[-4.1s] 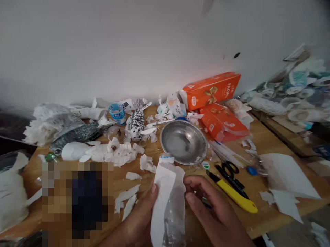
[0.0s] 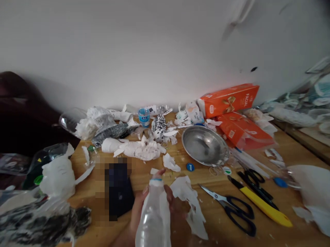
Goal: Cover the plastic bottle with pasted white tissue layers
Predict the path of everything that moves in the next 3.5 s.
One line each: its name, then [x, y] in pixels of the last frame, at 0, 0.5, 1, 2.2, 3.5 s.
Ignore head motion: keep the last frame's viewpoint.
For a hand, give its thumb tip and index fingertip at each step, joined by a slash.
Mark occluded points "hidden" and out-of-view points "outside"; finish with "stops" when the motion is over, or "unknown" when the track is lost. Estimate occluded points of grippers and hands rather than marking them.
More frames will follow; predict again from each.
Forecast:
clear plastic bottle with blue neck ring: [155, 216] [172, 201] [172, 207] [164, 188] [193, 203]
torn white tissue piece: [190, 202] [197, 233] [186, 221] [176, 199] [199, 193]
left hand: [147, 184]/[163, 170] [161, 164]/[168, 151] [174, 177]/[171, 158] [152, 175]/[160, 153] [170, 184]/[165, 167]

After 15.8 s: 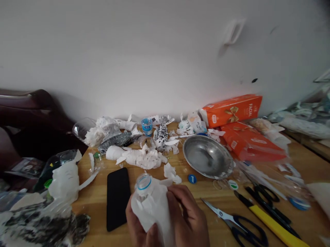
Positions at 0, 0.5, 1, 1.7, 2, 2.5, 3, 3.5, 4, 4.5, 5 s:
clear plastic bottle with blue neck ring: [154, 211] [149, 212] [152, 204] [169, 201] [168, 199] [154, 190] [160, 192] [173, 188] [165, 188] [152, 184] [180, 209]
white tissue sheet: [156, 214] [150, 217] [153, 206] [171, 204] [169, 200] [155, 191] [160, 193] [174, 191] [165, 190] [153, 188] [179, 212]
left hand: [148, 216]/[136, 193] [147, 220]/[136, 192] [155, 208]/[135, 187] [157, 211]/[155, 177] [172, 217]/[166, 183] [147, 185]/[155, 177] [162, 215]/[162, 186] [189, 214]/[180, 193] [160, 223]/[166, 185] [158, 195]/[165, 184] [181, 214]/[180, 190]
right hand: [171, 194]/[163, 191] [165, 199]/[157, 184] [169, 199]/[160, 184] [175, 226]/[179, 187] [176, 217]/[181, 184] [169, 225]/[172, 187] [167, 222]/[174, 186] [178, 219]/[185, 189] [170, 224]/[170, 190] [170, 239]/[182, 177] [214, 216]/[188, 175]

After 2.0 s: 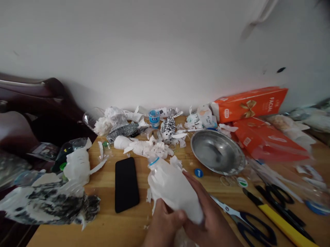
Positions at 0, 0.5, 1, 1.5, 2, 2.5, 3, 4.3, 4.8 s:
clear plastic bottle with blue neck ring: [174, 189] [160, 180] [166, 182] [179, 180] [171, 179] [158, 174] [187, 200] hidden hidden
white tissue sheet: [175, 191] [161, 181] [166, 183] [180, 182] [171, 181] [160, 178] [186, 202] hidden hidden
left hand: [179, 206]/[172, 175] [154, 175]/[161, 168] [169, 204]/[168, 177] [196, 206]/[187, 185] [166, 211]/[172, 177] [165, 185]/[171, 175] [189, 205]/[186, 182] unknown
right hand: [182, 207]/[188, 177] [174, 214]/[178, 179] [173, 211]/[180, 178] [183, 209]/[191, 182] [175, 213]/[176, 181] [176, 227]/[190, 170] [225, 211]/[197, 168] [184, 181]/[179, 159] [151, 140]/[151, 135]

